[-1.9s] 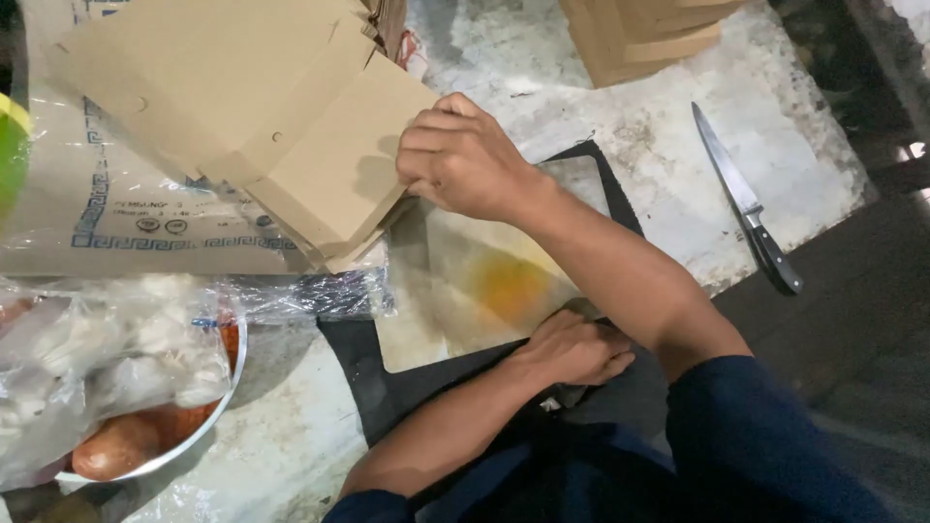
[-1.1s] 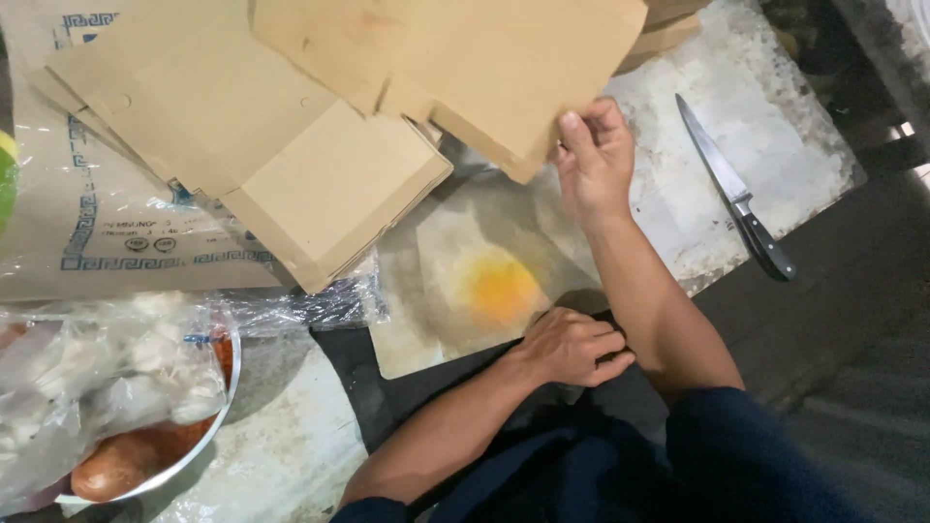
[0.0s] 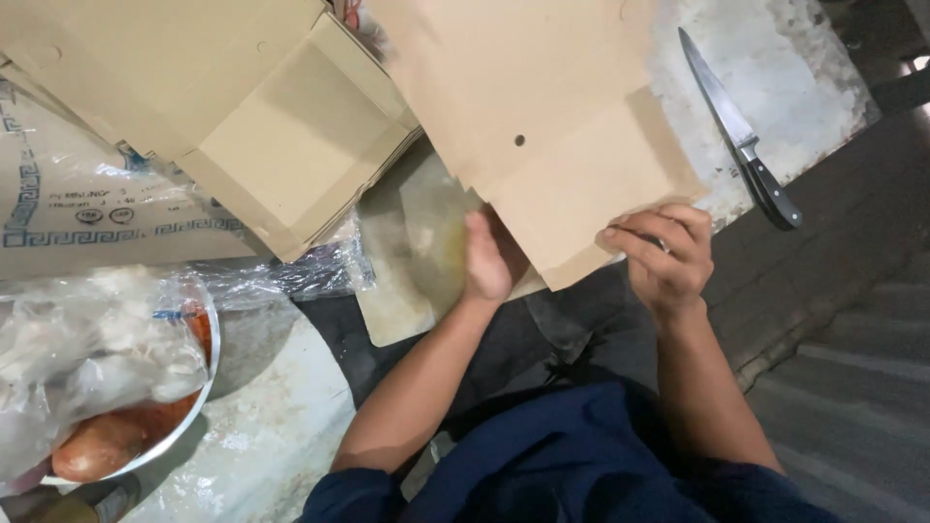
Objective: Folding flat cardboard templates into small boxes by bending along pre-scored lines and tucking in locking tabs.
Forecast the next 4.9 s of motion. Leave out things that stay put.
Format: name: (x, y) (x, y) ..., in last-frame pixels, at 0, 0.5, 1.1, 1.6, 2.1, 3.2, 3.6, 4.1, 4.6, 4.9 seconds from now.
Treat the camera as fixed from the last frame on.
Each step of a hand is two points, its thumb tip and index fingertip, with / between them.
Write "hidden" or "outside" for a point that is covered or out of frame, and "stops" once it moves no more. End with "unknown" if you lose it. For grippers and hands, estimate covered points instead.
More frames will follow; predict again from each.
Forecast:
brown cardboard box template: (535, 123) (536, 160) (686, 214) (665, 211) (532, 167) (507, 128) (511, 124) stops
left hand: (474, 211)/(510, 175) (503, 202)/(491, 175) (586, 256)/(549, 214) (586, 267)/(521, 183) (487, 183)/(450, 145) (546, 229)/(544, 226) (544, 226)/(539, 216) (553, 233)/(548, 213) stops
right hand: (608, 225)/(606, 236) (682, 215)/(684, 194) (924, 233)/(896, 220) (711, 99)/(675, 77) (625, 187)/(660, 149) (564, 219)/(568, 219) (563, 224)/(565, 229) (566, 221)/(568, 230) (566, 225)/(570, 234) (567, 230)/(563, 233)

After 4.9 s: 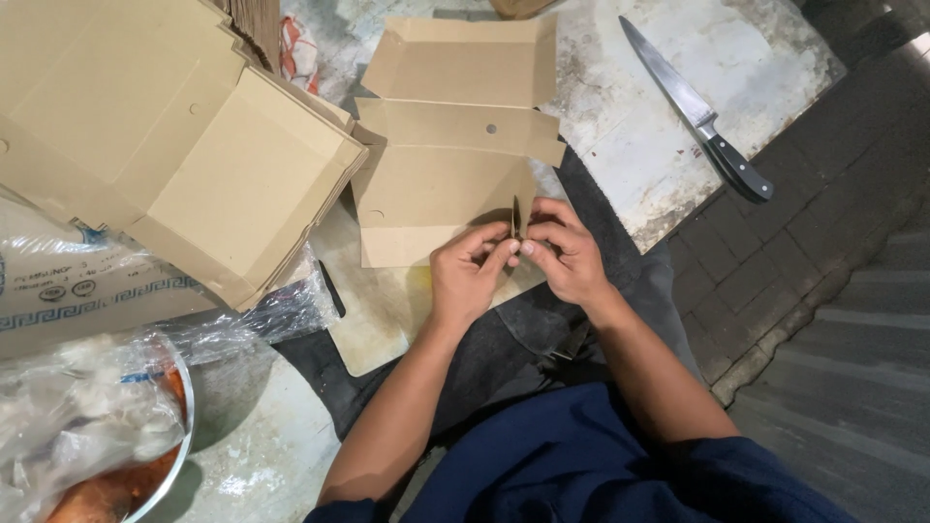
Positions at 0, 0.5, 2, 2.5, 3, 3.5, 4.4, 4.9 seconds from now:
brown cardboard box template: (456, 142) (465, 149) (483, 154) (498, 149) (487, 136) (520, 126) (527, 116) (527, 116)
left hand: (512, 242)/(506, 223) (509, 243)/(519, 230) (479, 226)/(474, 215) (438, 223)/(418, 195) (450, 222)/(437, 200) (472, 219)/(460, 195) (482, 230)/(477, 193) (507, 239)/(490, 203)
right hand: (522, 238)/(520, 241) (518, 248)/(527, 240) (542, 232)/(553, 226) (568, 209)/(601, 206) (514, 248)/(546, 223) (473, 284)/(488, 258) (521, 230)/(520, 227) (516, 226)/(526, 213)

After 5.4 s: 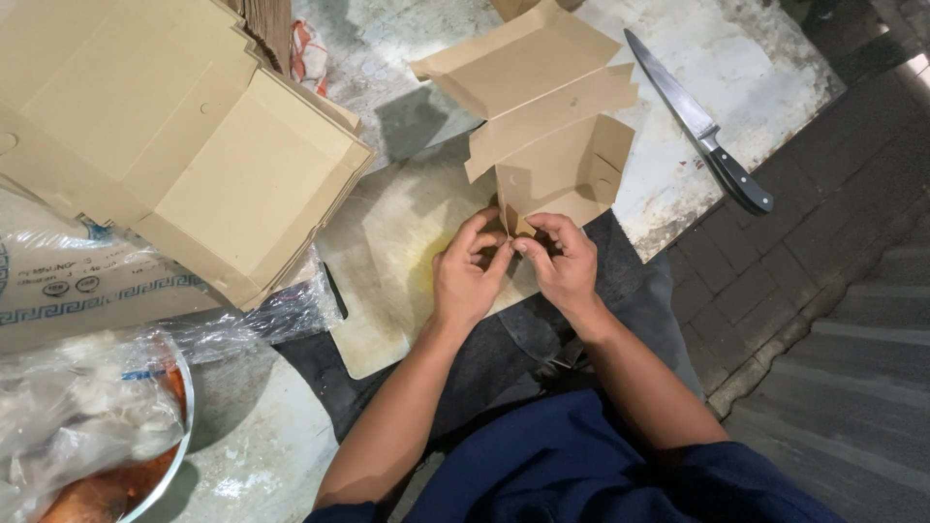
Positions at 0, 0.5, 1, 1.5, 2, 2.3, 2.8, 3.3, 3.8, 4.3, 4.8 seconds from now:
brown cardboard box template: (541, 123) (536, 124) (547, 119) (541, 119) (563, 118) (545, 122) (542, 130) (512, 144) (500, 174) (501, 171) (485, 187)
left hand: (509, 245)/(497, 210) (503, 240)/(488, 213) (510, 246)/(494, 219) (508, 246)/(494, 224) (514, 245)/(517, 237) (515, 247)/(521, 236) (516, 249)/(500, 253) (457, 233)/(444, 246) (490, 233)/(498, 206) (569, 193)/(570, 172) (538, 220)/(548, 211)
right hand: (518, 239)/(532, 220) (517, 242)/(520, 225) (518, 243)/(524, 226) (515, 245)/(522, 228) (518, 241)/(524, 225) (521, 237)/(522, 226) (518, 243)/(511, 237) (576, 218)/(616, 190) (540, 241)/(573, 179) (539, 257)/(563, 199) (556, 228)/(554, 228)

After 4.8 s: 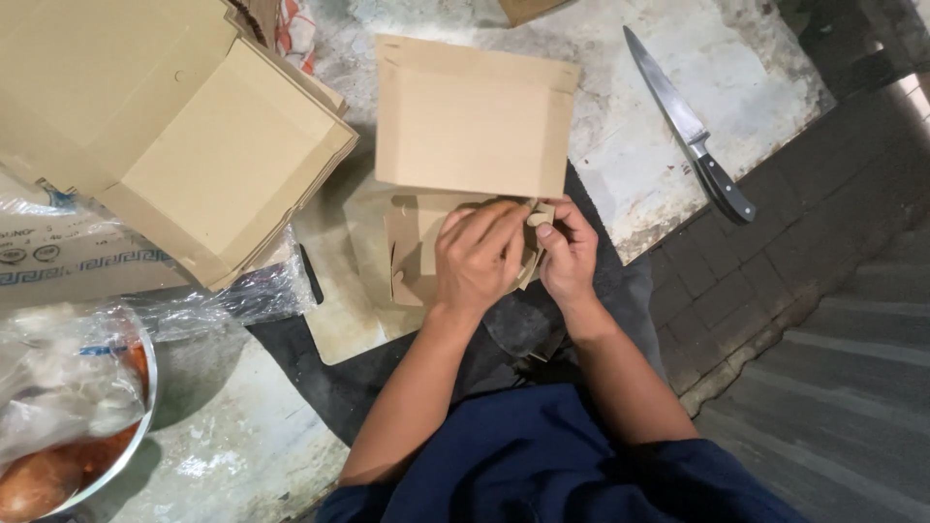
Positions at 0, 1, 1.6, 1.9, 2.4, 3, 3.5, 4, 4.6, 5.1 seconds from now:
brown cardboard box template: (471, 177) (492, 177) (495, 171) (500, 167) (494, 182) (554, 250) (584, 259) (556, 255) (563, 256) (570, 283)
left hand: (521, 215)/(532, 207) (541, 229)/(551, 222) (533, 226)/(546, 208) (512, 222)/(524, 207) (435, 227)/(412, 193) (512, 298)/(518, 266) (515, 296)/(502, 286) (508, 273)/(503, 275) (504, 270)/(503, 269) (508, 269)/(518, 268)
right hand: (540, 224)/(538, 224) (555, 221)/(543, 217) (541, 216)/(545, 189) (541, 219)/(544, 192) (552, 211)/(568, 168) (523, 278)/(547, 241) (533, 263)/(530, 263) (520, 259)/(518, 261) (566, 273)/(564, 273) (584, 284)/(585, 284)

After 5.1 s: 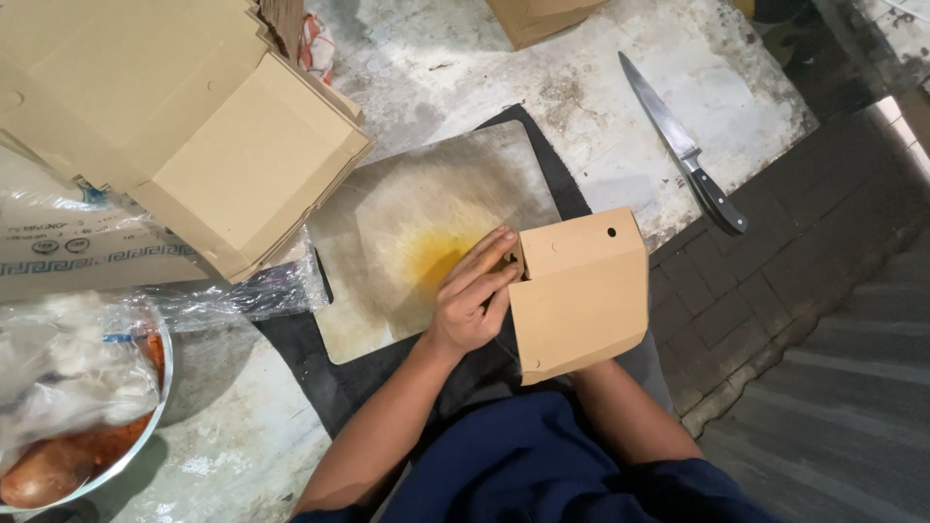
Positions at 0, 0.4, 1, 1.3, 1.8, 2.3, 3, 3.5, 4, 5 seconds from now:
brown cardboard box template: (571, 291) (576, 281) (572, 273) (565, 275) (524, 265) (527, 276) (516, 229) (503, 218) (496, 216) (491, 216)
left hand: (513, 271)/(522, 270) (512, 268)/(520, 260) (528, 285)/(533, 258) (512, 270)/(505, 237) (463, 249)/(464, 210) (480, 253)/(475, 275) (536, 313)/(518, 269) (517, 275)/(508, 271) (512, 273)/(511, 281) (510, 277)/(508, 286)
right hand: (585, 295)/(586, 295) (592, 298)/(593, 298) (573, 268)/(577, 266) (573, 269)/(578, 267) (603, 233)/(599, 203) (593, 254)/(589, 210) (538, 269)/(557, 261) (523, 278)/(532, 267) (520, 287)/(526, 286) (525, 287)/(533, 282)

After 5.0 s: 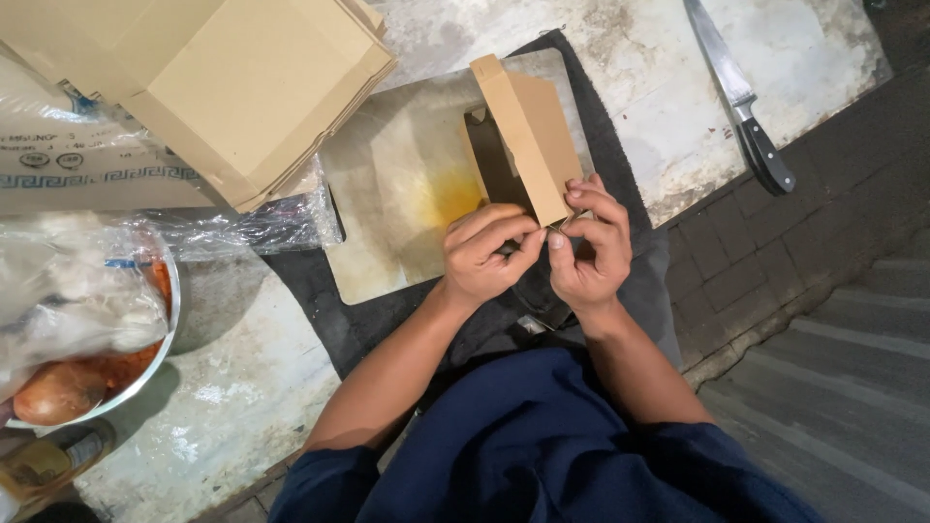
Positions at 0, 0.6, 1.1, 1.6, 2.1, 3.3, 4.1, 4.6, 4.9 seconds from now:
brown cardboard box template: (523, 148) (518, 146) (520, 145) (531, 164) (564, 209) (577, 164) stops
left hand: (539, 218)/(537, 228) (537, 216)/(538, 230) (541, 222)/(554, 231) (505, 196)/(484, 171) (514, 209)/(492, 156) (549, 234)/(552, 232) (540, 227)/(541, 230) stops
right hand: (554, 231)/(562, 226) (546, 232)/(548, 223) (546, 225)/(569, 209) (584, 223)/(586, 224) (663, 195)/(671, 205) (558, 227)/(575, 223) (546, 230)/(548, 224) stops

